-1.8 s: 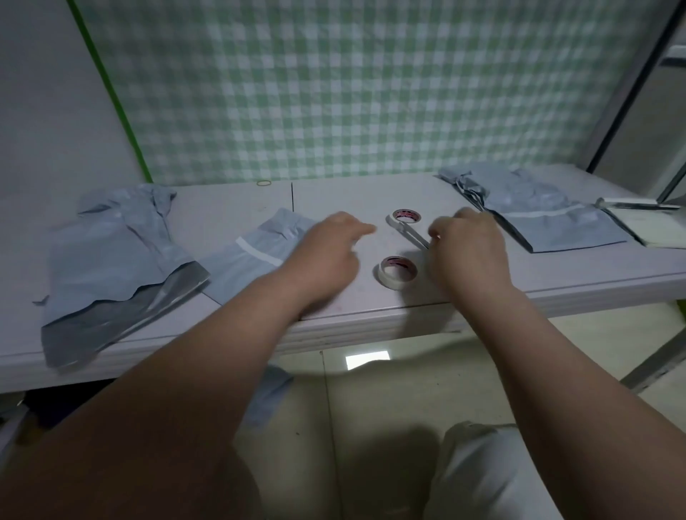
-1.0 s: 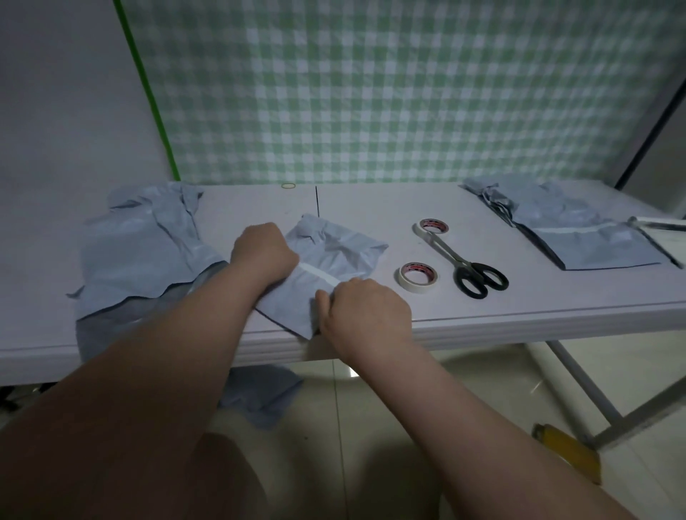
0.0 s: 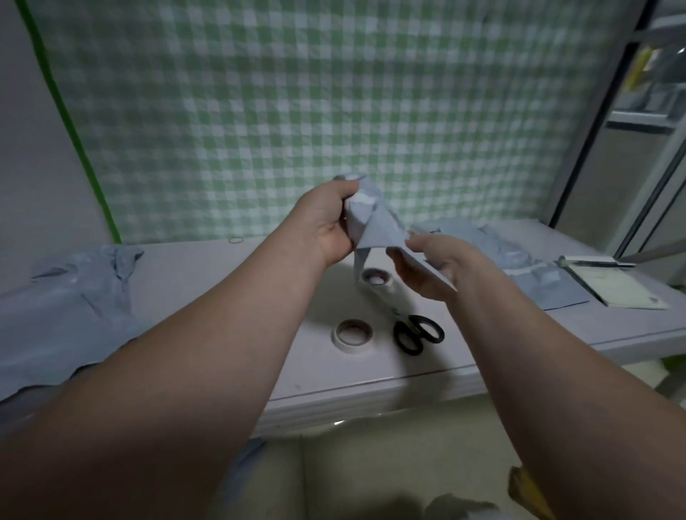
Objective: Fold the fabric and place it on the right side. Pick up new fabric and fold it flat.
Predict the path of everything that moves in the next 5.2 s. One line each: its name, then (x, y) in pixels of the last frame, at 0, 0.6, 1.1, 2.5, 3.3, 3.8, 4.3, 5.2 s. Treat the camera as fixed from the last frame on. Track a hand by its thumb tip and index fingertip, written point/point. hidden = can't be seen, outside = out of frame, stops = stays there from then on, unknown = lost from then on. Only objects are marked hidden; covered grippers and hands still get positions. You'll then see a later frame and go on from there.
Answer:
small folded grey bag with tape strip: (377, 225) (449, 253) (406, 255) (403, 250) stops
grey plastic mailer bag with flap: (59, 332) (59, 332) (59, 332) (59, 332) (64, 328) (203, 245) (247, 308) (263, 360)
left hand: (362, 190)/(371, 186) (420, 241)/(407, 205) (380, 247)/(373, 230) (322, 272)/(333, 261) (124, 322)/(109, 323) unknown
right hand: (397, 245)/(390, 248) (484, 233)/(472, 222) (422, 235)/(406, 233) (351, 279)/(361, 265) (213, 292)/(217, 314) (194, 241)/(173, 265) (279, 235)/(241, 261) (287, 295)/(289, 282)

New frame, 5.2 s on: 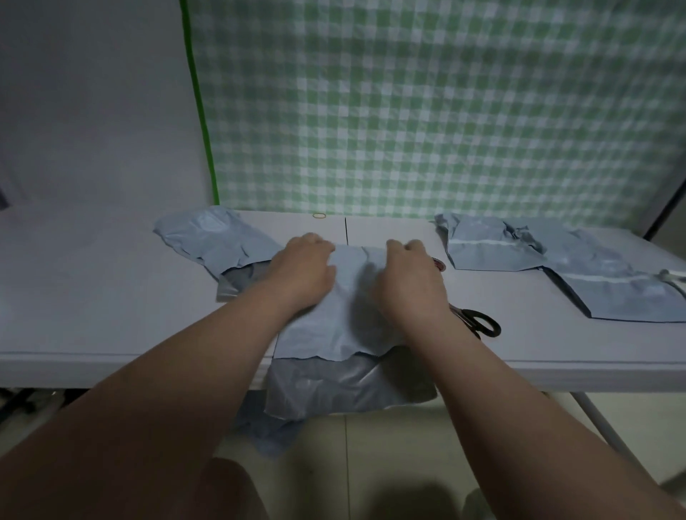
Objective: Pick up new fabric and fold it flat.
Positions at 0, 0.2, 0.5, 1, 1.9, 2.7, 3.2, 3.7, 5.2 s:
grey plastic mailer bag with flap: (348, 327) (342, 327) (344, 310) (333, 313) (341, 316) (343, 313) (345, 313) (344, 312) (339, 317)
left hand: (332, 260)/(331, 243) (346, 281)/(357, 252) (349, 264)/(355, 239) (333, 266)/(336, 254) (348, 271)/(345, 255) (317, 279)/(303, 269) (287, 262)/(290, 268) (302, 257)/(302, 255) (304, 262)/(305, 264)
right hand: (391, 268)/(390, 257) (341, 274)/(353, 264) (347, 255)/(360, 244) (344, 268)/(353, 281) (350, 276)/(365, 264) (379, 278)/(391, 284) (397, 268)/(395, 270) (392, 252)/(392, 247) (402, 278)/(398, 266)

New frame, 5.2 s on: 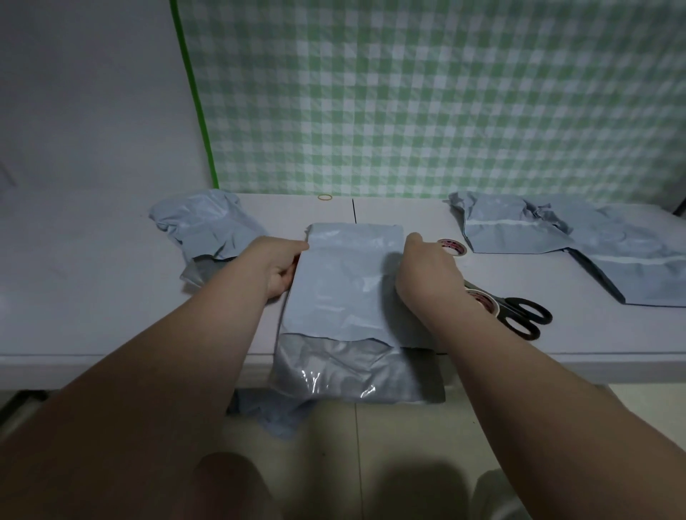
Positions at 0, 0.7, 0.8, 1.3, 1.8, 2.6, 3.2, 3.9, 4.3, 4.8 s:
grey plastic mailer bag with flap: (352, 309) (365, 310) (366, 318) (367, 337) (360, 350) (362, 325) (375, 336) (379, 333) (379, 314) (376, 294)
left hand: (311, 248)/(313, 251) (315, 280)/(310, 277) (313, 281)/(310, 274) (307, 302)/(313, 285) (325, 273)/(324, 263) (363, 288)/(359, 259) (364, 357)/(380, 312) (319, 366)/(364, 325) (343, 338)/(340, 334) (306, 271)/(301, 301)
right hand: (418, 265)/(413, 251) (453, 303)/(439, 292) (451, 303)/(441, 297) (438, 313)/(441, 307) (398, 290)/(398, 276) (369, 286)/(367, 262) (389, 318)/(374, 306) (427, 444)/(413, 328) (446, 356)/(428, 329) (448, 287)/(446, 312)

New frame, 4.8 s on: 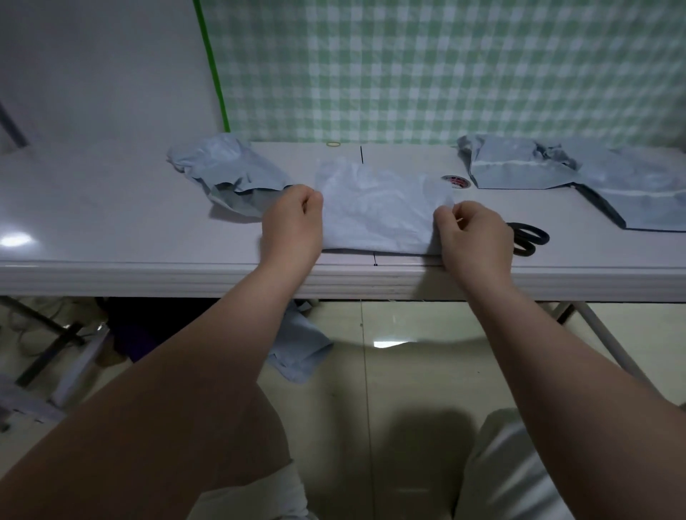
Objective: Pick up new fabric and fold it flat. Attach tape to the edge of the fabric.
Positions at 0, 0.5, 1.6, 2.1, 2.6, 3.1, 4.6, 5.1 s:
grey plastic mailer bag with flap: (377, 212) (375, 217) (369, 202) (367, 206) (373, 211) (376, 213) (384, 176) (384, 176)
white tape roll: (479, 225) (479, 225) (479, 225) (479, 225) (479, 225) (479, 225) (407, 219) (390, 214)
left hand: (312, 191)/(307, 215) (317, 215)/(321, 226) (366, 241)/(372, 219) (365, 240)/(362, 208) (362, 241)/(342, 207) (351, 239)/(325, 208) (404, 210)/(413, 189) (389, 211)/(394, 206)
right hand: (447, 206)/(445, 231) (439, 224)/(437, 236) (361, 218)/(351, 213) (374, 235)/(378, 206) (383, 237)/(415, 211) (411, 227)/(432, 228) (425, 198)/(397, 210) (400, 211)/(392, 213)

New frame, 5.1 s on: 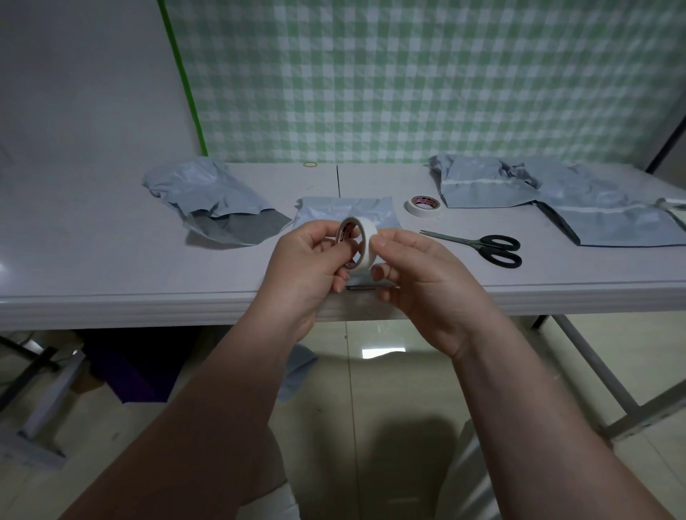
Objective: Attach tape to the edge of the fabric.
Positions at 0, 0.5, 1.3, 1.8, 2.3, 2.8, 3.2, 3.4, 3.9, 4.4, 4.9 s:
white tape roll: (357, 244) (360, 249) (356, 245) (358, 242) (358, 237) (356, 231) (346, 218) (343, 210) (350, 205) (351, 226) (342, 227)
left hand: (357, 240)/(361, 236) (351, 238)/(368, 226) (340, 241)/(357, 234) (340, 228)/(355, 218) (333, 238)/(336, 239) (338, 225)/(342, 240) (320, 202)/(326, 214) (301, 198)/(305, 206) (286, 207)/(290, 216) (293, 228)/(291, 230) (290, 234)/(288, 234)
right hand: (366, 243)/(358, 245) (382, 256)/(372, 253) (373, 270)/(361, 251) (354, 245)/(344, 237) (348, 238)/(344, 237) (348, 230)/(348, 246) (335, 191)/(321, 229) (316, 190)/(324, 220) (326, 173)/(330, 201) (321, 205)/(334, 212) (315, 207)/(330, 218)

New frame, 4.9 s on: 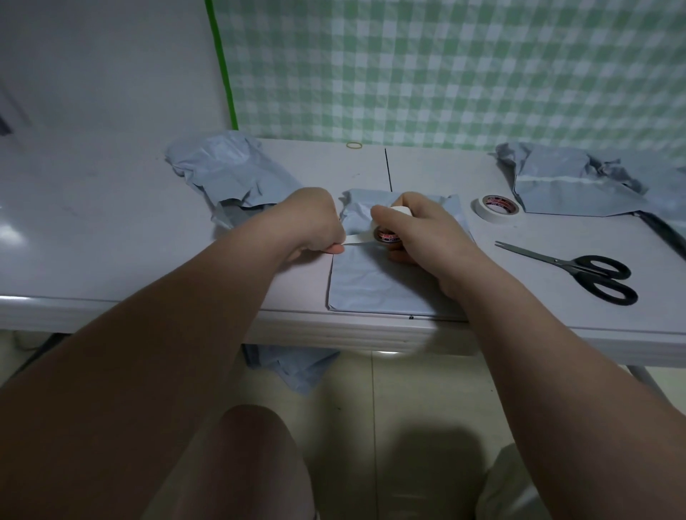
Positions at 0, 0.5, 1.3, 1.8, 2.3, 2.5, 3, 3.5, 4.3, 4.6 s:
grey plastic mailer bag with flap: (388, 263) (388, 263) (401, 265) (400, 262) (398, 259) (401, 260) (402, 259) (403, 257) (407, 257) (409, 256)
white tape roll: (392, 226) (388, 226) (386, 224) (387, 226) (403, 229) (410, 230) (407, 229) (405, 228) (434, 231) (438, 232)
left hand: (335, 235)/(334, 236) (337, 231)/(334, 233) (375, 258)/(351, 189) (390, 270)/(367, 223) (389, 270)/(362, 228) (388, 270)/(363, 228) (400, 268)/(383, 230) (420, 267)/(385, 225) (414, 272)/(381, 229) (417, 273)/(385, 228)
right hand: (372, 207)/(389, 222) (362, 211)/(379, 224) (355, 208)/(380, 228) (396, 224)/(392, 234) (423, 222)/(424, 238) (435, 224)/(432, 233) (426, 225)/(418, 194) (422, 229)/(413, 195) (468, 231)/(444, 189) (474, 235)/(443, 189)

